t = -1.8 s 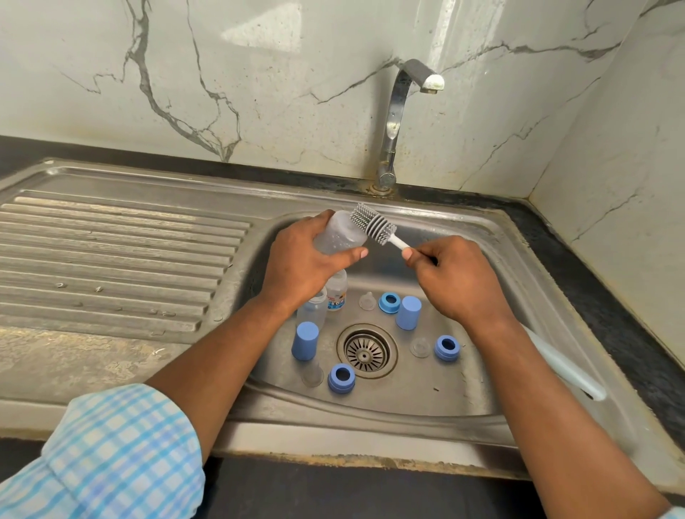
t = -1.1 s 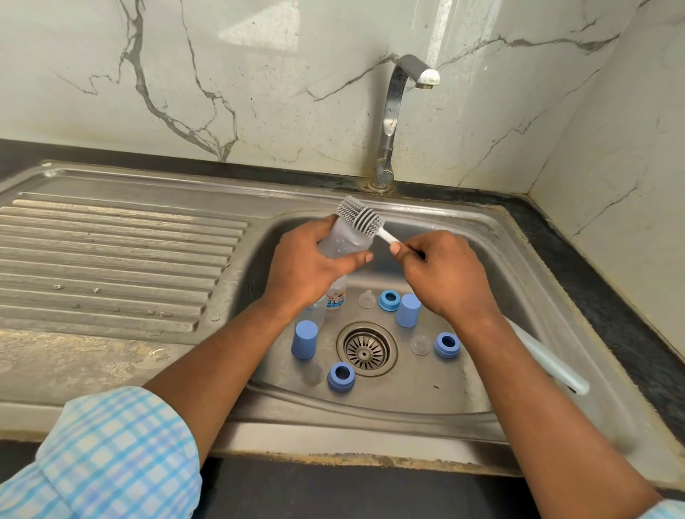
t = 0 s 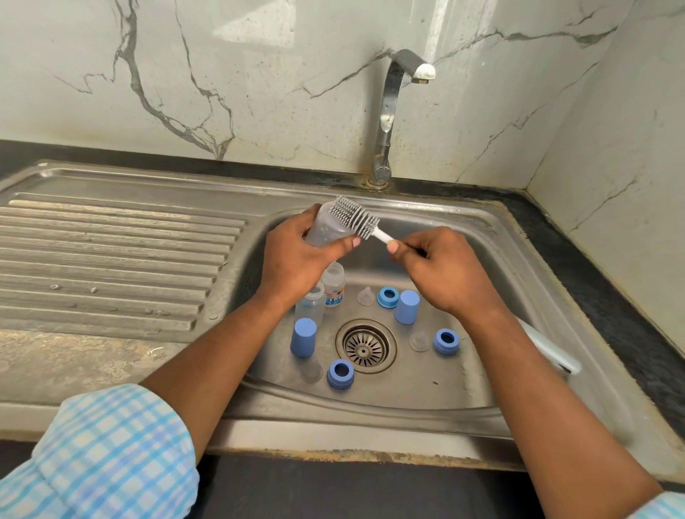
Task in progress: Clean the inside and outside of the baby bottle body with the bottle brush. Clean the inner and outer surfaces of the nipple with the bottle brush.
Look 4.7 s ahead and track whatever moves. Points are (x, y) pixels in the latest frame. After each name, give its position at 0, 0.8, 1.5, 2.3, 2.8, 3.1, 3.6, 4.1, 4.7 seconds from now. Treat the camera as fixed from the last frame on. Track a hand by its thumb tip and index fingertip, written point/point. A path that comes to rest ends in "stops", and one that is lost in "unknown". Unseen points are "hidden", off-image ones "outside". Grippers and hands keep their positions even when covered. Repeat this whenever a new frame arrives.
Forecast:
long-handled bottle brush: (362, 223) (397, 229) (410, 238) (400, 237) (412, 231) (421, 232) (419, 230) (431, 195) (376, 245)
frosted clear baby bottle: (326, 227) (344, 241) (365, 286) (365, 292) (355, 287) stops
clear silicone bottle nipple: (366, 296) (366, 296) (366, 296) (366, 296) hidden hidden hidden (373, 224) (341, 236)
left hand: (357, 237)/(343, 216) (346, 269)/(326, 229) (370, 295)/(366, 262) (360, 291)/(366, 262) (379, 279)/(372, 267) (386, 280)/(382, 280) (387, 279)/(391, 271) (364, 227)/(378, 222) (335, 230)/(343, 220)
right hand: (389, 240)/(399, 267) (417, 247)/(426, 273) (426, 253)/(436, 275) (419, 251)/(423, 269) (428, 244)/(431, 259) (439, 244)/(443, 255) (436, 243)/(441, 250) (450, 225)/(445, 217) (410, 256)/(400, 242)

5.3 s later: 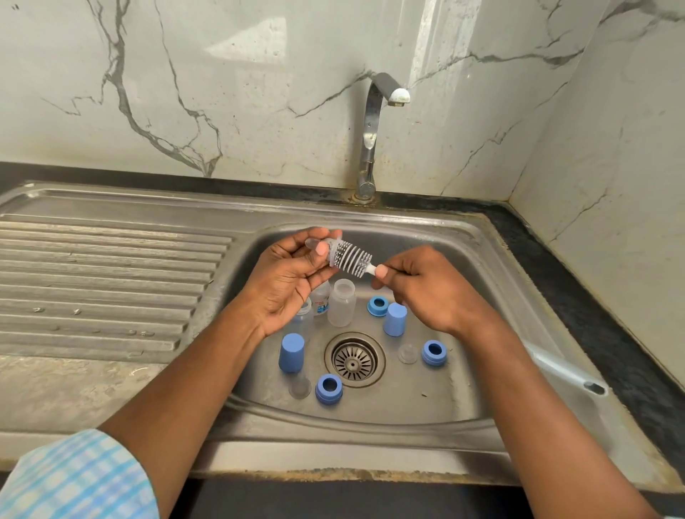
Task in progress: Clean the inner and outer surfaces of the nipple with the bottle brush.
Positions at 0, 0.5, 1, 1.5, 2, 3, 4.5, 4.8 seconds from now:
long-handled bottle brush: (354, 260) (351, 256) (336, 245) (341, 254) (338, 259) (346, 253) (337, 261) (351, 253)
clear silicone bottle nipple: (320, 248) (318, 247) (302, 232) (305, 234) (313, 256) (309, 234) (308, 261) (325, 256)
left hand: (327, 251)/(333, 230) (330, 254)/(336, 239) (310, 230)/(327, 228) (324, 240)/(336, 221) (321, 233)/(332, 244) (320, 234)/(334, 224) (328, 276)/(312, 245) (324, 258)/(319, 233)
right hand: (376, 267)/(375, 291) (375, 263)/(371, 260) (365, 263)/(370, 255) (357, 264)/(365, 292) (364, 265)/(362, 257) (359, 257)/(373, 288) (351, 271)/(362, 287) (363, 264)/(375, 283)

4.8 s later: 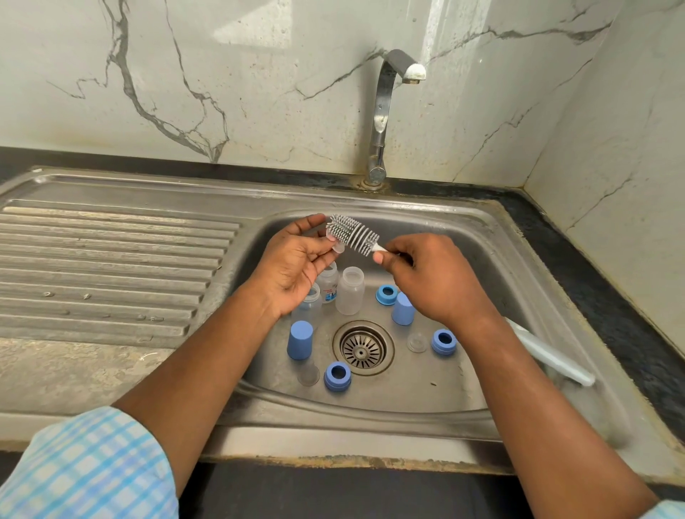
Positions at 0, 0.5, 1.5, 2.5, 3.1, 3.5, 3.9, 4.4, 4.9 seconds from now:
long-handled bottle brush: (362, 239) (371, 226) (361, 233) (372, 220) (367, 221) (375, 215) (366, 225) (367, 224) (374, 216)
clear silicone bottle nipple: (335, 242) (337, 232) (331, 229) (336, 226) (342, 227) (346, 232) (341, 230) (346, 233) (349, 227)
left hand: (334, 244)/(329, 218) (342, 245)/(337, 221) (333, 231)/(339, 235) (338, 234)/(339, 236) (340, 219)/(349, 231) (344, 235)/(348, 235) (346, 237)/(348, 234) (350, 239)/(352, 237) (353, 239)/(351, 235)
right hand: (374, 250)/(386, 270) (385, 238)/(389, 257) (374, 244)/(383, 268) (389, 233)/(404, 263) (383, 233)/(397, 261) (391, 229)/(402, 259) (379, 236)/(392, 264) (382, 234)/(391, 262) (389, 227)/(398, 251)

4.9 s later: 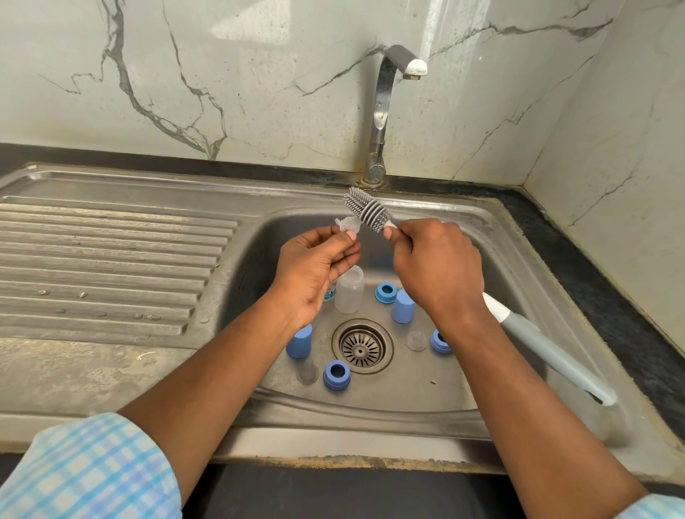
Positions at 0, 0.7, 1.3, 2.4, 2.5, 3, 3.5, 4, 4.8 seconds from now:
long-handled bottle brush: (374, 214) (370, 219) (379, 199) (366, 221) (368, 220) (388, 204) (378, 209) (399, 234) (408, 250)
clear silicone bottle nipple: (349, 225) (341, 233) (335, 232) (344, 239) (340, 233) (344, 231) (341, 231) (345, 239) (373, 281)
left hand: (352, 237)/(350, 233) (338, 229)/(343, 231) (336, 238)/(338, 233) (336, 220)/(346, 243) (341, 230)/(343, 243) (346, 241)/(345, 238) (342, 242)/(342, 239) (337, 246)/(344, 245) (378, 283)/(374, 280)
right hand: (389, 225)/(398, 250) (386, 231)/(396, 260) (394, 214)/(401, 237) (379, 233)/(389, 258) (382, 232)/(393, 260) (403, 215)/(416, 244) (391, 218)/(400, 240) (414, 242)/(424, 265) (419, 258)/(443, 279)

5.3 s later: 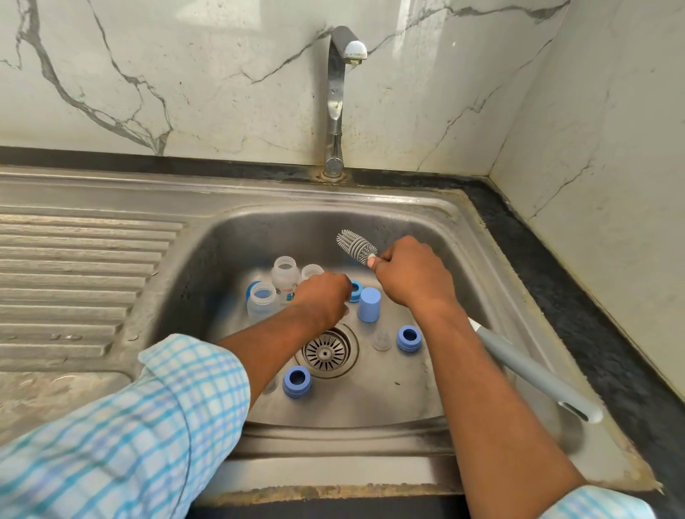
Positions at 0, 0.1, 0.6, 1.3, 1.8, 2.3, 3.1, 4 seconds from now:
long-handled bottle brush: (361, 249) (360, 250) (359, 249) (364, 250) (342, 247) (324, 252) (314, 246) (307, 247)
clear silicone bottle nipple: (382, 340) (382, 340) (382, 340) (332, 305) (286, 272) (290, 246) (282, 232) (272, 234)
left hand: (343, 303)/(345, 288) (345, 298)/(346, 283) (348, 300)/(350, 288) (380, 332)/(379, 322) (282, 268)/(293, 264) (283, 243)/(290, 240) (286, 232)/(292, 207) (283, 229)/(284, 217)
right hand: (371, 255)/(382, 268) (372, 255)/(381, 267) (369, 255)/(377, 263) (374, 254)/(383, 265) (359, 257)/(371, 266) (345, 260)/(350, 253) (325, 252)/(348, 283) (321, 259)/(329, 277)

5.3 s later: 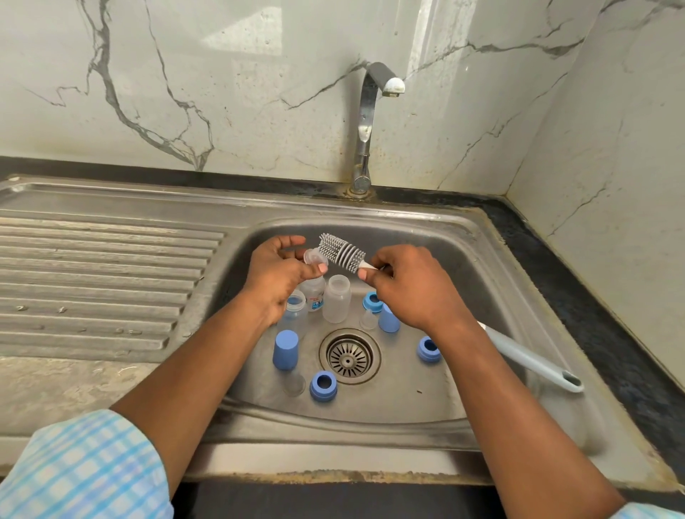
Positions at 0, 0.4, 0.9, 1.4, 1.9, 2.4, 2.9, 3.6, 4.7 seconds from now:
long-handled bottle brush: (349, 256) (352, 251) (358, 243) (361, 234) (375, 226) (362, 241) (344, 245) (380, 230) (367, 237)
clear silicone bottle nipple: (315, 259) (321, 254) (334, 254) (335, 245) (334, 243) (334, 252) (325, 250) (335, 242) (327, 245)
left hand: (326, 273)/(307, 243) (330, 259)/(327, 245) (334, 258)/(330, 241) (338, 250)/(317, 235) (333, 250)/(309, 235) (333, 250)/(335, 236) (335, 253)/(325, 237) (341, 257)/(323, 235) (330, 251)/(332, 256)
right hand: (359, 266)/(364, 271) (363, 260)/(365, 268) (370, 250)/(373, 266) (373, 243)/(377, 263) (388, 235)/(394, 255) (374, 248)/(378, 268) (357, 250)/(361, 267) (393, 238)/(397, 249) (379, 246)/(378, 258)

